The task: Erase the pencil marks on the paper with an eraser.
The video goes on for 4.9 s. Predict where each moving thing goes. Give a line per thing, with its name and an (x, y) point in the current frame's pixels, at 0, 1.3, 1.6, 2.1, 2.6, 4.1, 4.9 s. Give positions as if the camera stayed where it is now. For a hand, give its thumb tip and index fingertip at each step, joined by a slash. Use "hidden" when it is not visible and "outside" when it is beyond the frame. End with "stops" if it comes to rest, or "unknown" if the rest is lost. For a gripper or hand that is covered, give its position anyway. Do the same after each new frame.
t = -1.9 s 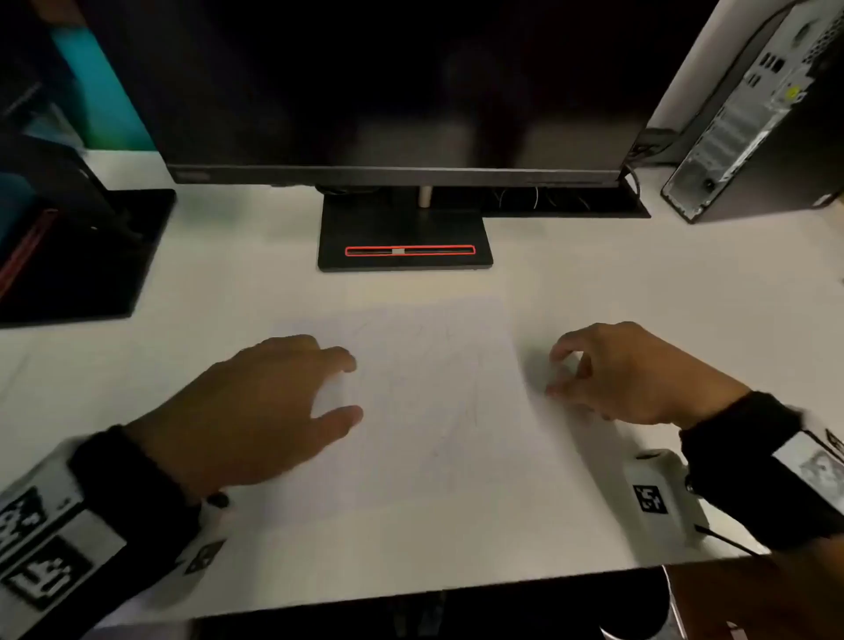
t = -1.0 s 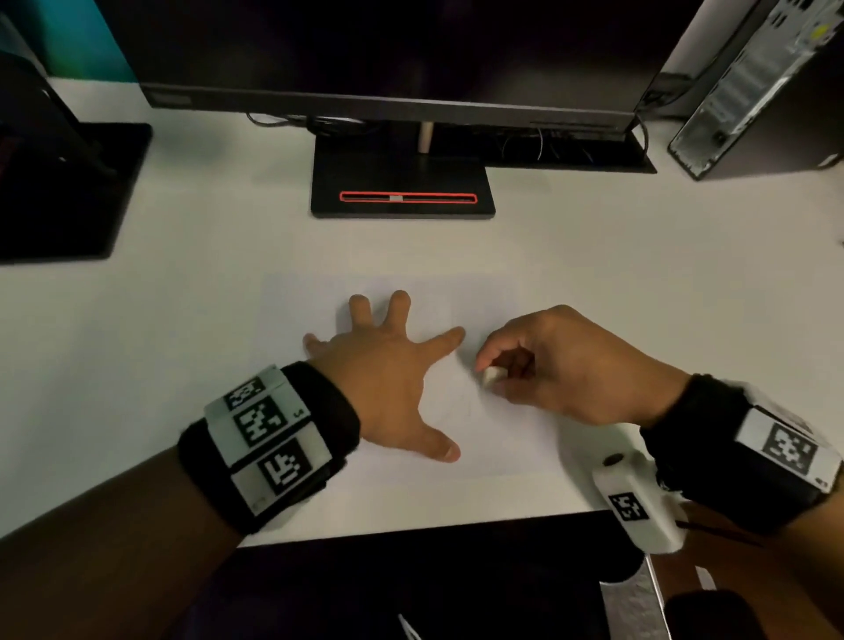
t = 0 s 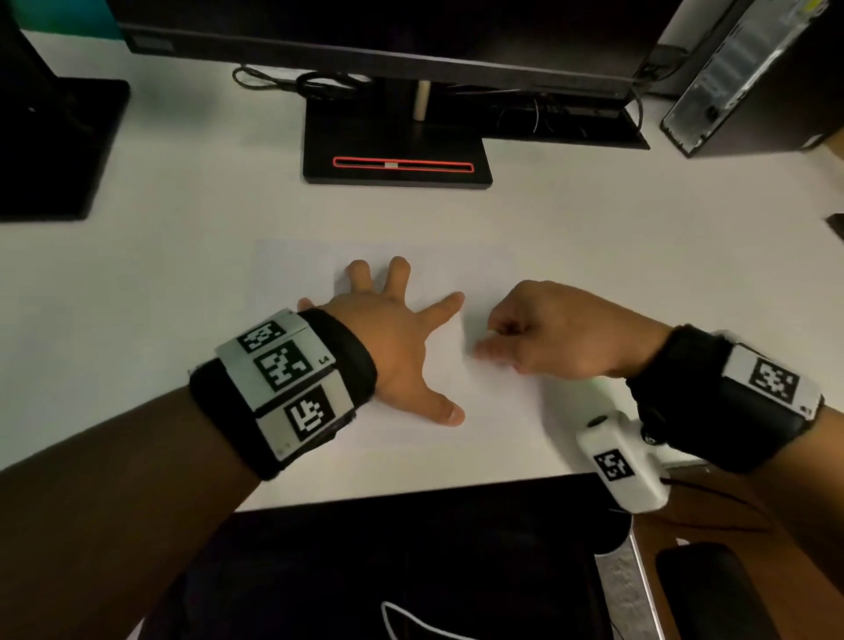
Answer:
small white eraser: (484, 342) (474, 372) (477, 366) (466, 351) (476, 319) hidden hidden
right hand: (475, 345)/(522, 357) (468, 375)/(514, 390) (470, 370)/(521, 381) (467, 355)/(510, 367) (473, 325)/(511, 342) (491, 307)/(515, 327) (491, 299)/(520, 316)

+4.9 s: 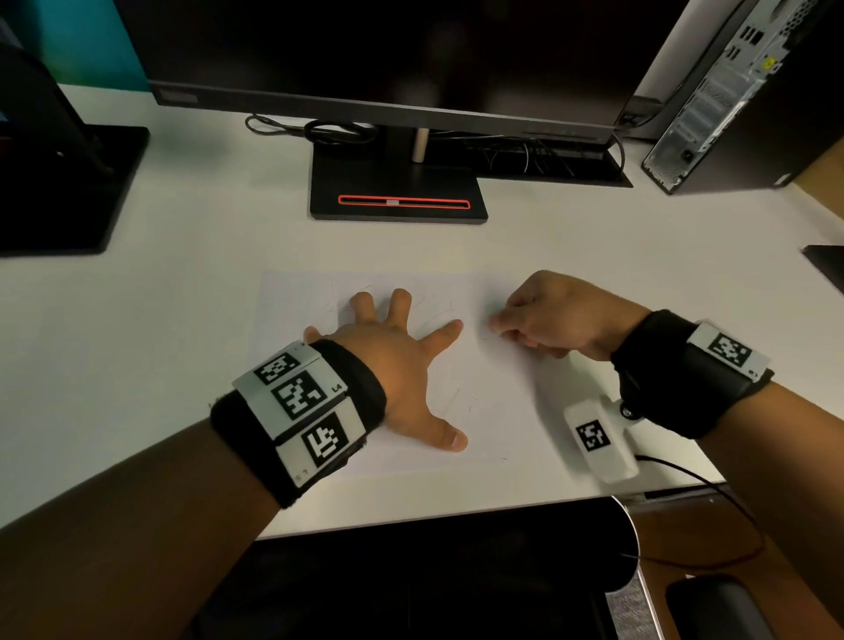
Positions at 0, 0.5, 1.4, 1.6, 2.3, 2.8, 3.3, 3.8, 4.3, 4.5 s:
left hand: (465, 445)/(457, 321) (465, 446)/(456, 321) (463, 445)/(438, 314) (463, 445)/(427, 309) stops
right hand: (490, 326)/(518, 342) (483, 328)/(514, 345) (481, 317)/(510, 335) (474, 322)/(503, 337) (463, 320)/(491, 338) (463, 313)/(492, 327) (454, 323)/(484, 336) (441, 321)/(475, 337) (452, 303)/(479, 321) (457, 310)/(486, 321)

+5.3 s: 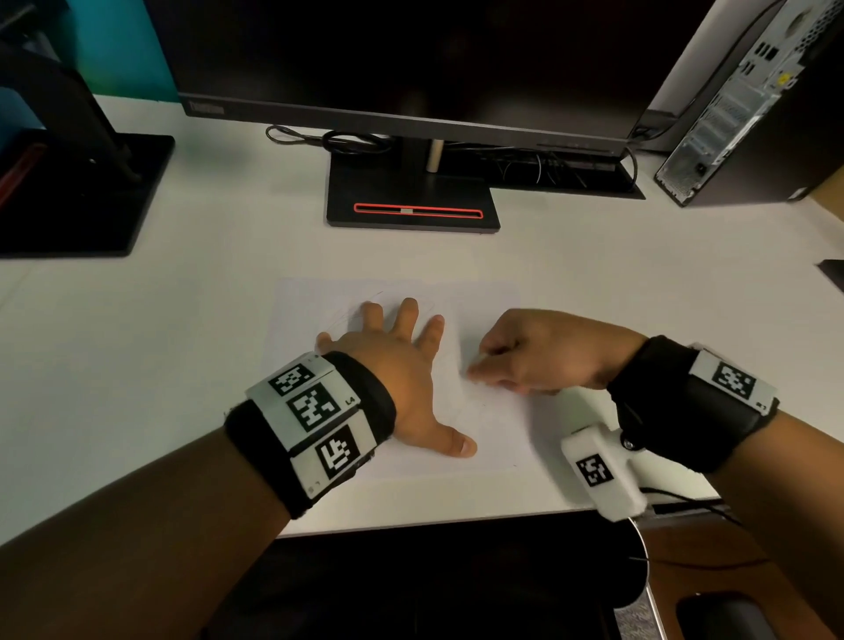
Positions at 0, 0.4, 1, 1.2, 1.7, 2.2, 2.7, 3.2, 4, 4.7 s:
small white eraser: (476, 363) (484, 347) (481, 361) (476, 381) (463, 396) (475, 364) (471, 391) (453, 382) (468, 335) (447, 326)
left hand: (473, 449)/(436, 317) (472, 449)/(434, 321) (472, 447)/(434, 324) (469, 447)/(433, 322) (451, 467)/(430, 329) (451, 470)/(430, 330) (451, 471)/(430, 330) (451, 470)/(430, 331) (449, 471)/(429, 331) (449, 471)/(418, 327)
right hand: (472, 365)/(512, 378) (480, 352)/(519, 366) (470, 370)/(518, 380) (467, 387)/(520, 394) (455, 400)/(505, 405) (464, 368)/(509, 376) (461, 395)/(512, 395) (443, 389)/(491, 393) (457, 343)/(504, 350) (439, 331)/(485, 341)

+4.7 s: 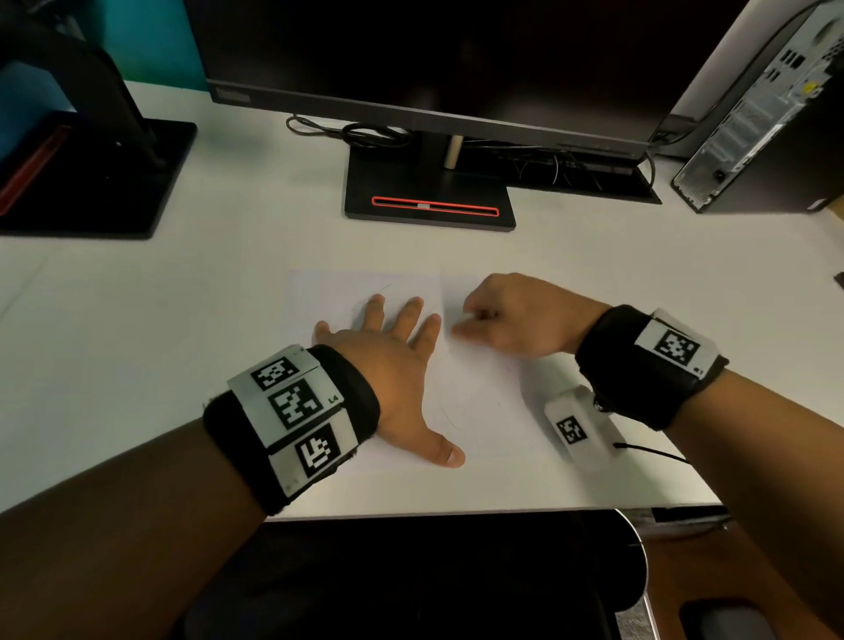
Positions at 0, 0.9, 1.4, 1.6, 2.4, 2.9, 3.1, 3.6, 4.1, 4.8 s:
small white eraser: (462, 321) (461, 327) (469, 296) (464, 305) (458, 307) hidden hidden hidden hidden hidden
right hand: (453, 325)/(499, 337) (454, 329)/(499, 338) (459, 301)/(501, 314) (455, 307)/(498, 320) (453, 307)/(493, 324) (456, 283)/(494, 301) (456, 293)/(491, 311) (448, 292)/(487, 308) (449, 281)/(481, 299) (466, 291)/(495, 308)

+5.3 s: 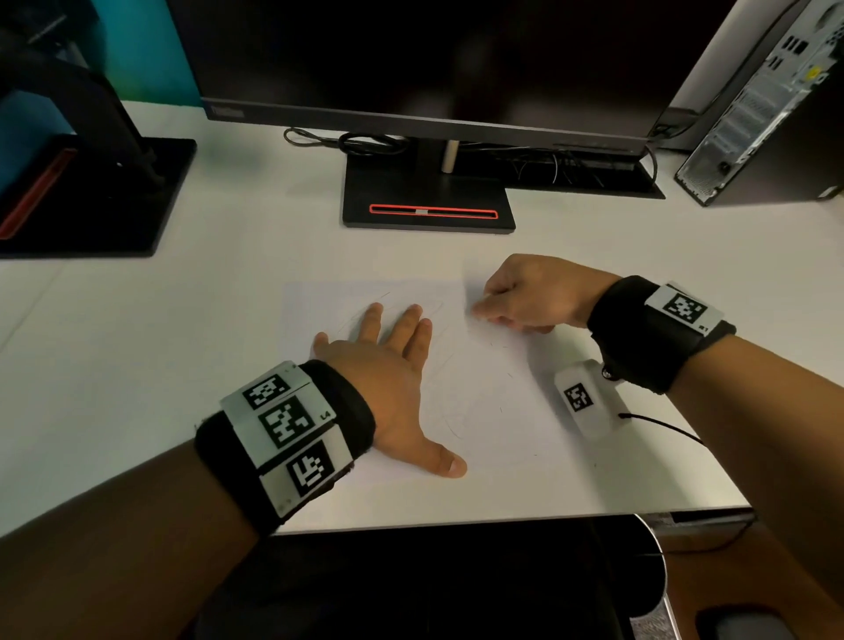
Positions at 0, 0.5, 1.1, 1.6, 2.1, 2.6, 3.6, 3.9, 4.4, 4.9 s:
small white eraser: hidden (519, 290) (559, 333) (515, 350) (489, 340) (468, 330) hidden hidden hidden hidden
white paper sheet with pencil marks: (407, 377) (407, 377) (414, 385) (422, 394) (431, 402) (424, 405) stops
left hand: (460, 475)/(425, 327) (455, 480)/(425, 325) (424, 489)/(418, 320) (436, 502)/(420, 326) (440, 509)/(419, 331) (441, 508)/(415, 331) (447, 433)/(427, 326) stops
right hand: (475, 309)/(508, 324) (506, 300)/(530, 324) (552, 332)/(548, 348) (513, 345)/(502, 363) (490, 332)/(472, 358) (473, 310)/(465, 336) (495, 318)/(513, 348) (492, 318)/(508, 347) (474, 319)/(494, 348) (451, 341)/(484, 371)

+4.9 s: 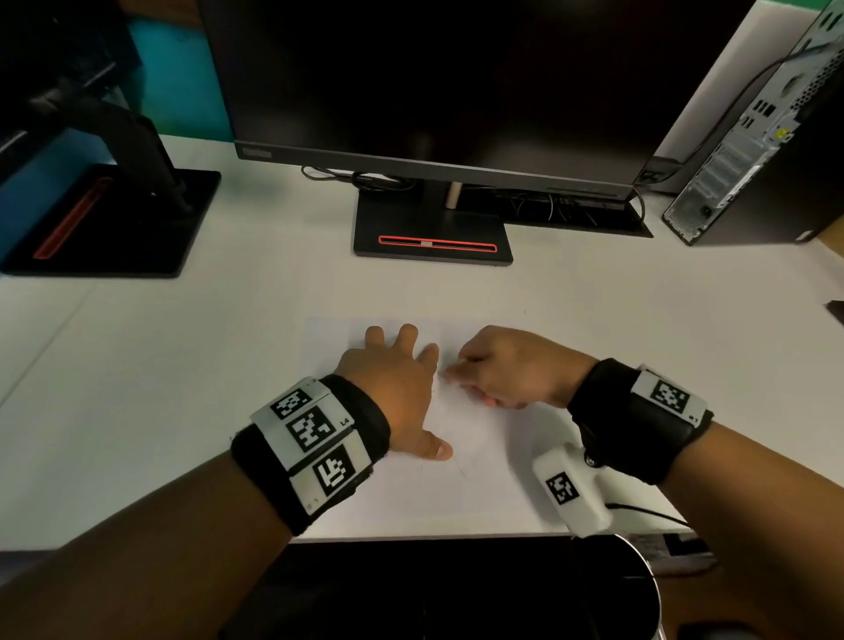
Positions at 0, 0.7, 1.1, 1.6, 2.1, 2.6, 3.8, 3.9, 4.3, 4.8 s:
small white eraser: hidden hidden (446, 385) (466, 376) (457, 394) hidden hidden hidden hidden hidden
left hand: (446, 447)/(430, 346) (446, 447)/(432, 346) (450, 455)/(434, 358) (448, 479)/(436, 353) (448, 488)/(436, 354) stops
right hand: (452, 365)/(482, 393) (452, 354)/(481, 385) (445, 385)/(476, 412) (457, 377)/(490, 405) (452, 393)/(486, 416) (435, 420)/(470, 443) (442, 436)/(483, 455) (454, 408)/(492, 432) (446, 435)/(485, 456) (464, 415)/(504, 438)

